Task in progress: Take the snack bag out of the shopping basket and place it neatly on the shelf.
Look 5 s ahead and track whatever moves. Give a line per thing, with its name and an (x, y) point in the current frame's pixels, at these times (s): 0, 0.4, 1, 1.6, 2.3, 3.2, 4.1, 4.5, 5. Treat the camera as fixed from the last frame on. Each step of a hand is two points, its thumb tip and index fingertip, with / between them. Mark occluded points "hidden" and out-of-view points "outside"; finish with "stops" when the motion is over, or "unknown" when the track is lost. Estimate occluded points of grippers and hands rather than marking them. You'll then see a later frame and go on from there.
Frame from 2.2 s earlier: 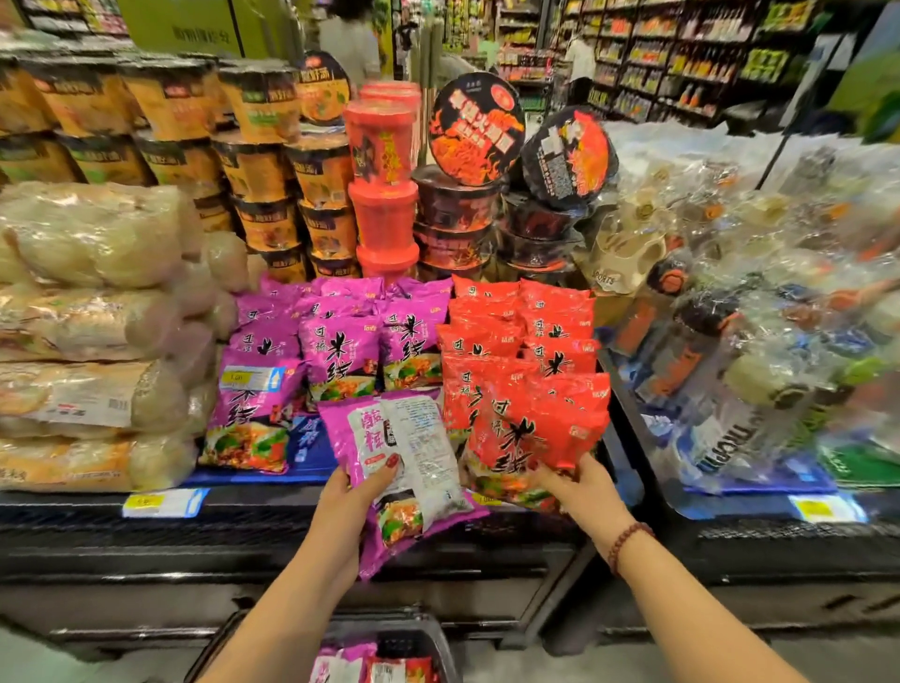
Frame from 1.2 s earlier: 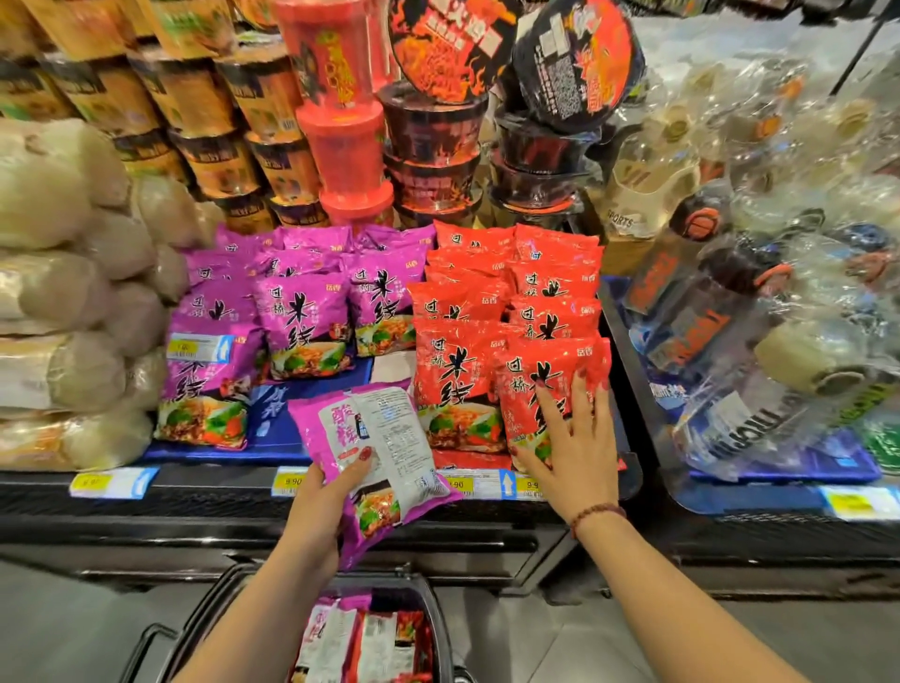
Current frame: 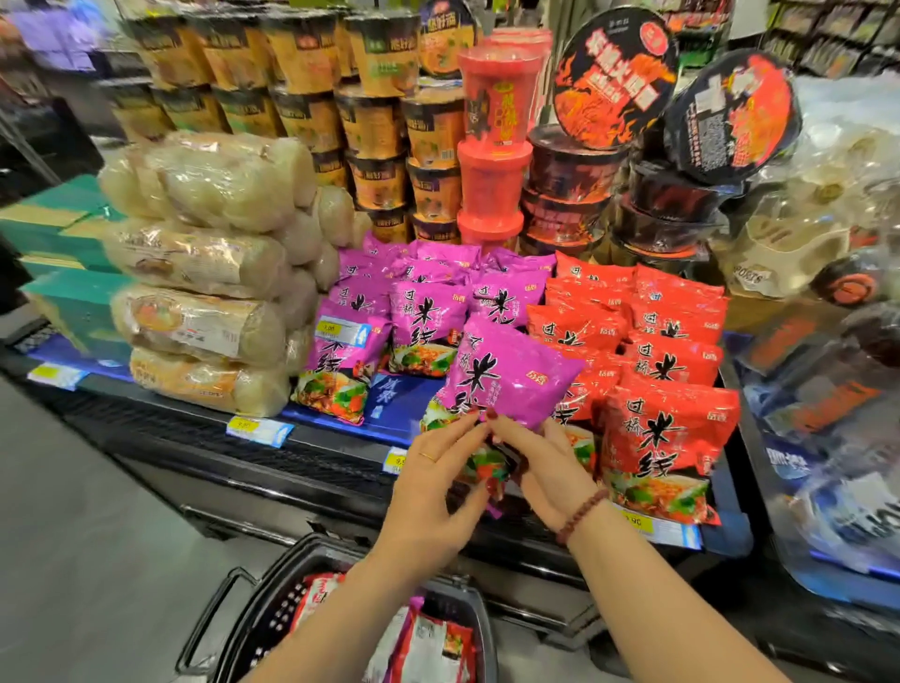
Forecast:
purple rice noodle bag: (499, 397) (489, 378) (430, 358) (425, 350) stops
purple rice noodle bag: hidden hidden hidden hidden outside outside outside (253, 646) (259, 615)
purple rice noodle bag: hidden hidden hidden hidden outside outside outside (358, 656) (328, 625)
left hand: (490, 481)/(492, 420) (407, 453)/(386, 419) (401, 442)/(376, 450) (401, 446)/(378, 446) (383, 453)/(372, 438) outside/(250, 657) outside (249, 679)/(238, 652) (265, 667)/(260, 605)
right hand: (483, 416)/(485, 403) (484, 378)/(493, 368) (427, 355)/(456, 344) (415, 400)/(403, 342) (403, 427)/(408, 380) outside/(369, 652) outside (340, 667)/(364, 644) (343, 607)/(339, 605)

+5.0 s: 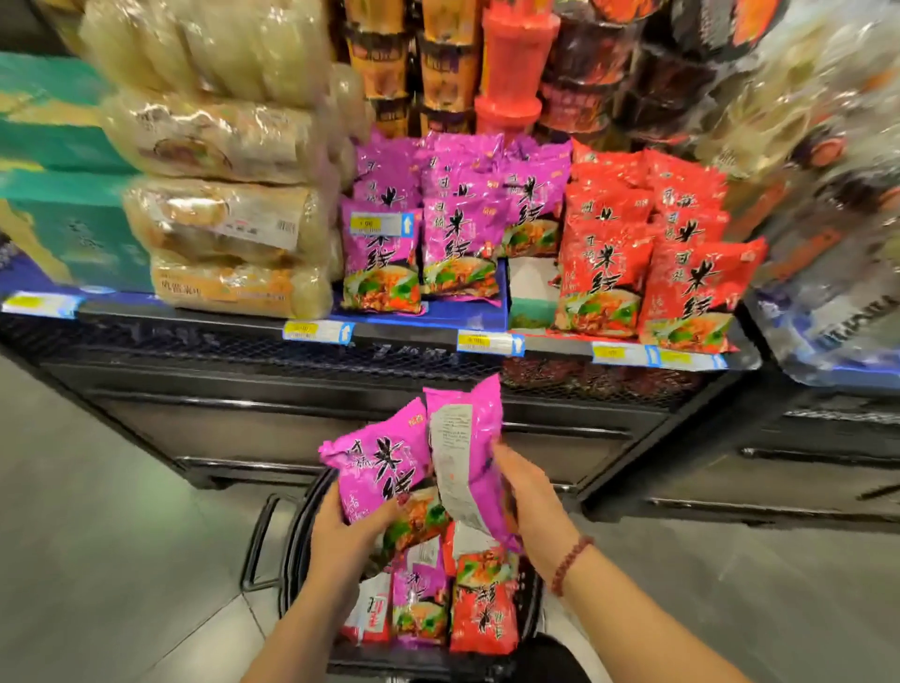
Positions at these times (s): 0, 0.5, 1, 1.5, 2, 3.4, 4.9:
purple rice noodle bag: (384, 479) (454, 414) (486, 333) (459, 270) (471, 276) (453, 277) (452, 279)
purple rice noodle bag: (470, 462) (545, 392) (613, 322) (591, 279) (571, 235) (527, 212) (525, 221)
left hand: (413, 510)/(377, 474) (489, 442)/(463, 407) (496, 347)/(483, 330) (458, 282)/(450, 271) (484, 307)/(460, 247) (475, 312)/(445, 254) (468, 318)/(463, 263)
right hand: (476, 448)/(465, 451) (551, 417)/(539, 419) (615, 340)/(608, 334) (585, 305)/(598, 288) (563, 253)/(584, 247) (504, 268)/(515, 199) (599, 329)/(577, 258)

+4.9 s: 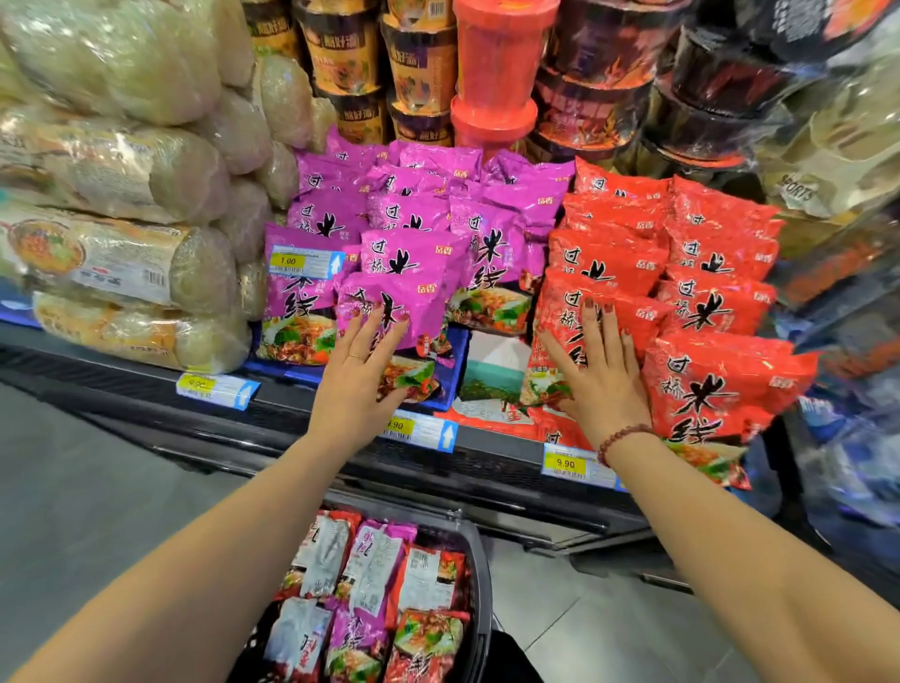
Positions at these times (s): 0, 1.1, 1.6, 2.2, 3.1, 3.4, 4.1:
red rice noodle bag: (429, 580) (429, 580) (429, 580) (423, 580) (340, 585) (346, 579) (371, 611)
left hand: (402, 387)/(399, 321) (277, 581)/(282, 537) (287, 653)/(281, 602) (343, 625)/(336, 581) (312, 560)/(351, 561) (309, 563)/(355, 558) (353, 611)/(355, 593)
right hand: (574, 411)/(552, 325) (373, 572)/(382, 526) (412, 611)/(427, 585) (415, 582)/(436, 572) (342, 623)/(340, 598) (372, 592)/(384, 601) (378, 589)/(394, 571)

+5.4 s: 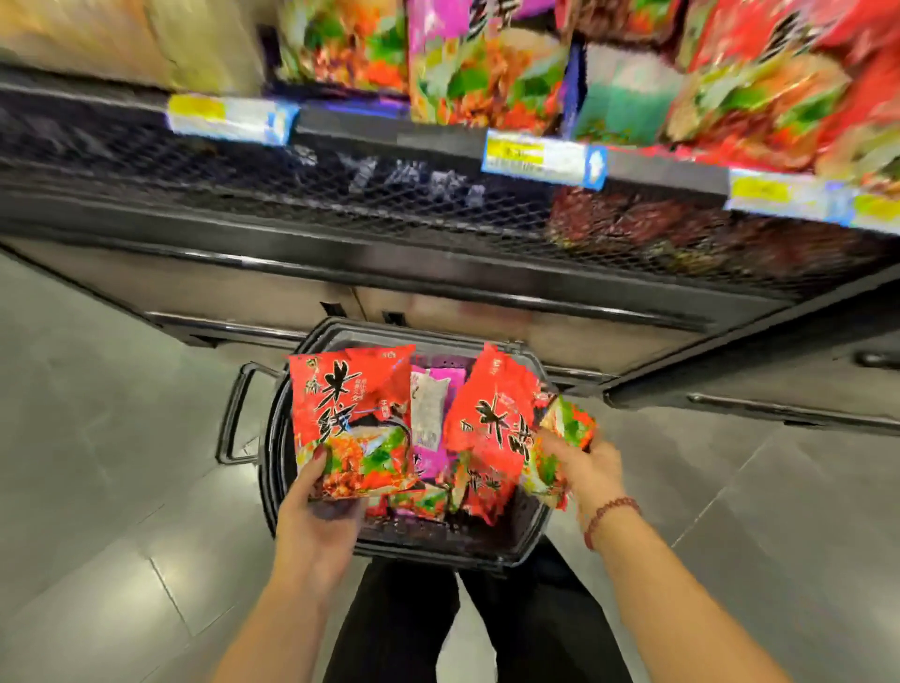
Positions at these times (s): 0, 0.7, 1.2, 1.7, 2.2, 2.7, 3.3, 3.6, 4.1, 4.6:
red rice noodle bag: (352, 420) (623, 222) (711, 49) (721, 29) (732, 8) outside outside outside outside outside
red rice noodle bag: (513, 425) outside (810, 32) (812, 24) (811, 20) (795, 47) (775, 88) stops
left hand: (335, 452)/(342, 446) (642, 368)/(535, 301) (691, 108)/(609, 162) unknown
right hand: (533, 438)/(544, 430) outside/(862, 207) (836, 46)/(780, 135) (840, 73)/(785, 166) (701, 119)/outside (746, 146)/outside outside outside outside outside

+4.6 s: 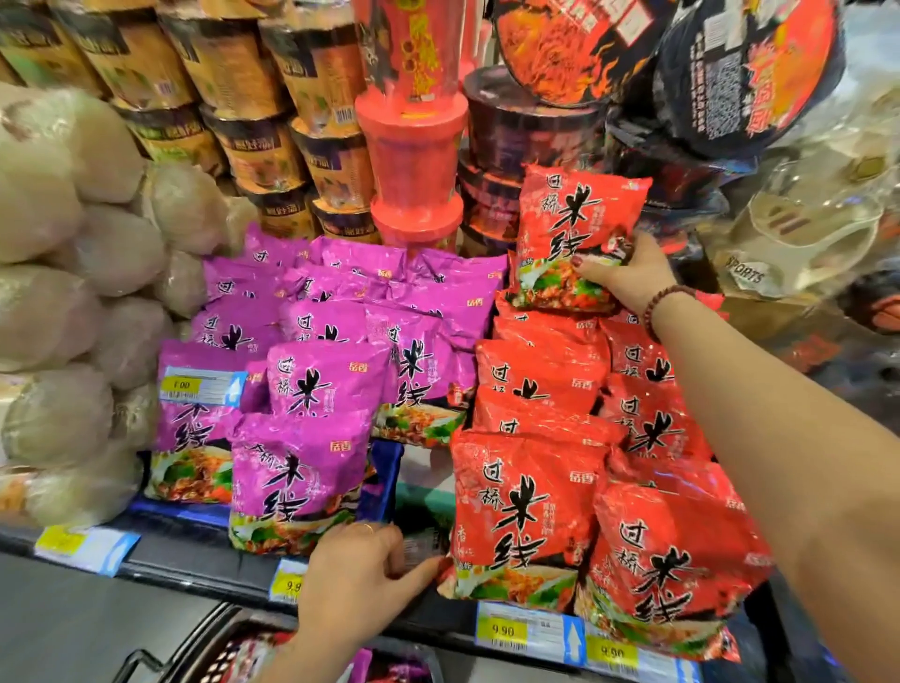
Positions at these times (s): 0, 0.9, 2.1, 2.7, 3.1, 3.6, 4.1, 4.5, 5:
left hand: (445, 564)/(385, 578) (437, 551)/(407, 558) outside outside outside outside outside outside outside
right hand: (572, 263)/(616, 237) (481, 367)/(510, 280) outside outside outside outside outside outside outside

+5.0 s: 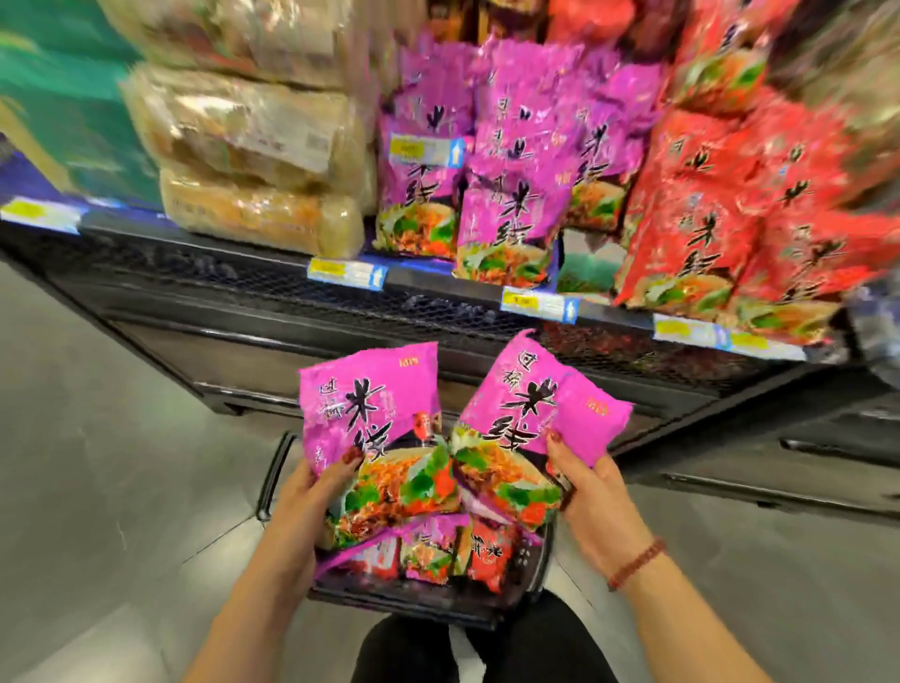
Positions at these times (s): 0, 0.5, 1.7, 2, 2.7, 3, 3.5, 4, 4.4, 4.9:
purple rice noodle bag: (380, 444) (434, 355) (482, 230) (496, 218) (620, 194) (590, 222) (592, 232) (592, 232) hidden hidden
purple rice noodle bag: (532, 430) (551, 344) (606, 187) (600, 191) (620, 148) (620, 148) (620, 148) hidden hidden hidden
left hand: (368, 455)/(359, 447) (433, 410)/(413, 373) (514, 256)/(450, 255) (531, 253)/(467, 245) (598, 230)/(576, 141) (573, 262)/(575, 189) (536, 300)/(532, 261) (395, 479)/(381, 441) (390, 531)/(365, 498) (390, 548)/(367, 506)
right hand: (549, 440)/(535, 416) (520, 388)/(538, 363) (568, 225)/(591, 159) (586, 235)/(573, 174) (614, 237)/(659, 161) (585, 270)/(619, 194) (604, 292)/(622, 244) (493, 479)/(495, 434) (451, 517)/(460, 493) (411, 525)/(432, 514)

